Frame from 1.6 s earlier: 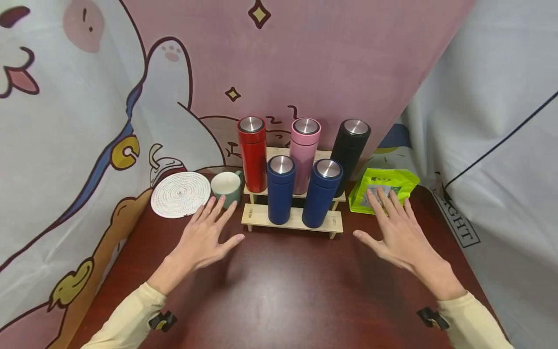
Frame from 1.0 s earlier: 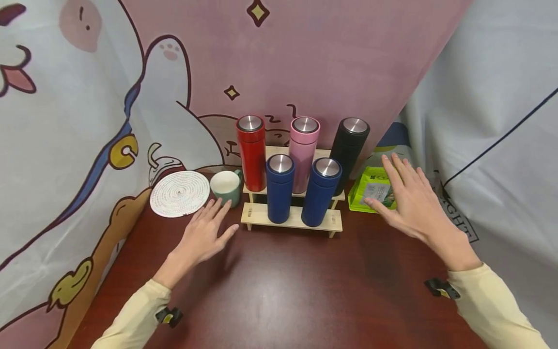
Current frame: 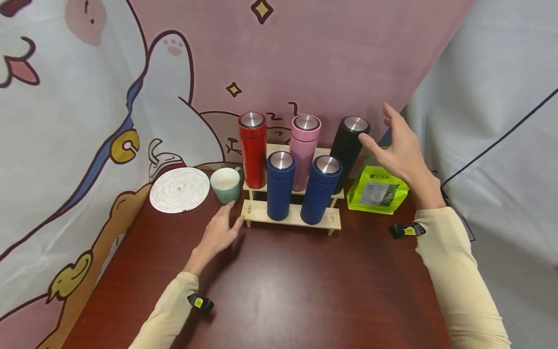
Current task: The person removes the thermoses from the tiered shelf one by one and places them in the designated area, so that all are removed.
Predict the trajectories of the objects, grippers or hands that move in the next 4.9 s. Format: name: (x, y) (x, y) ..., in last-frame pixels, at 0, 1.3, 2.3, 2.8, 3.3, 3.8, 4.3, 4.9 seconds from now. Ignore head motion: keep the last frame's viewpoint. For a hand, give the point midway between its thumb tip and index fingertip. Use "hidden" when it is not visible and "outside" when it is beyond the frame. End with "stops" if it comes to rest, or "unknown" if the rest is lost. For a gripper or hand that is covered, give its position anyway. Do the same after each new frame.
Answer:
black thermos: (347, 151) (348, 152) (388, 154) (420, 167) (438, 184) (446, 197) (443, 207) (440, 208)
right hand: (381, 120) (362, 130) (412, 122) (448, 134) (470, 156) (477, 175) (471, 186) (468, 189)

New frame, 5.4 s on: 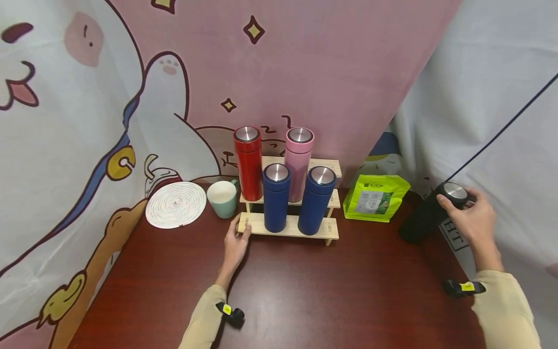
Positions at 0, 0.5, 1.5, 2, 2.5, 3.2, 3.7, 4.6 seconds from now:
black thermos: (432, 213) (446, 215) stops
right hand: (461, 193) (463, 170) (412, 136) (384, 128) (357, 126) (319, 130) (308, 136) (315, 136)

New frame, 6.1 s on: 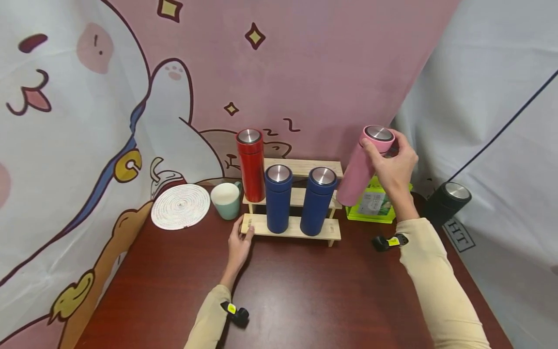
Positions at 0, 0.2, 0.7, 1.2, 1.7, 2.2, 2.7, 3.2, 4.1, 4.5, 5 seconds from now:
pink thermos: (362, 167) (370, 170) (392, 184) (403, 199) (401, 209) stops
right hand: (382, 134) (391, 138) (415, 154) (426, 175) (423, 187) (419, 191) (419, 193) (422, 188) (404, 149) (391, 137) (367, 126)

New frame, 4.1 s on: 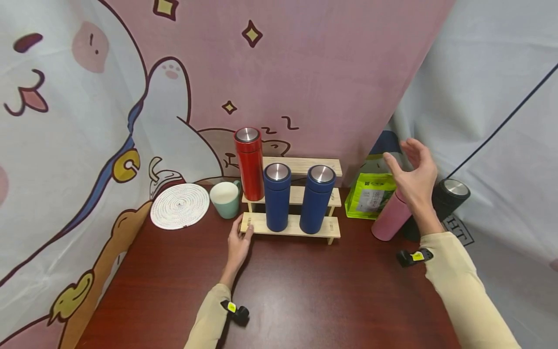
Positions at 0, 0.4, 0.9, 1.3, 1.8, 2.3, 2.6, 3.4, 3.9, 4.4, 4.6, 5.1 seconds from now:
red thermos: (250, 164) (250, 164) (250, 164) (250, 164) (250, 164) (250, 164) (250, 164) (250, 166) (250, 165) (259, 163) (264, 160) (278, 152)
right hand: (403, 147) (390, 135) (366, 124) (346, 113) (317, 108) (290, 111) (274, 117) (253, 134) (254, 137) (264, 133) (268, 132) (284, 128)

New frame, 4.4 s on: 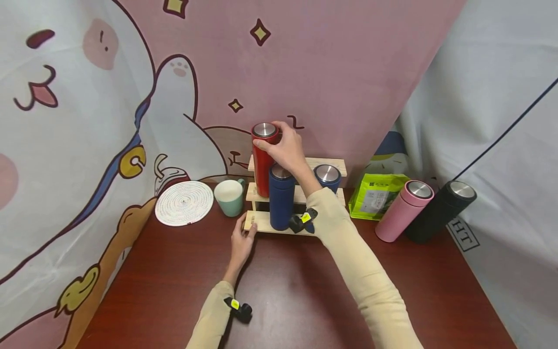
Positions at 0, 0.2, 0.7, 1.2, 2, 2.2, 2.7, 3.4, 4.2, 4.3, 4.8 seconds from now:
red thermos: (264, 162) (269, 159) (283, 151) (296, 154) (318, 153) (323, 153) (339, 156) (353, 174) (373, 186) (374, 189) (375, 197)
right hand: (270, 132) (275, 130) (291, 127) (304, 126) (330, 124) (337, 125) (354, 128) (374, 142) (393, 155) (394, 157) (394, 168)

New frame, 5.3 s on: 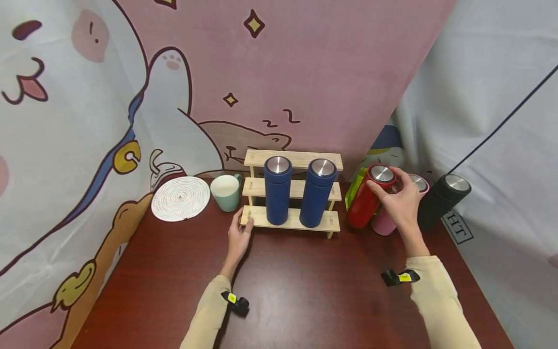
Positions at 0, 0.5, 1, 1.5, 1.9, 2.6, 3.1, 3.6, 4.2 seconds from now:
blue thermos: (317, 193) (317, 193) (317, 193) (317, 193) (317, 193) (317, 193) (316, 194) (319, 195) (335, 199)
right hand: (386, 174) (384, 180) (382, 181) (386, 166) (375, 150) (339, 157) (326, 169) (330, 172) (350, 174)

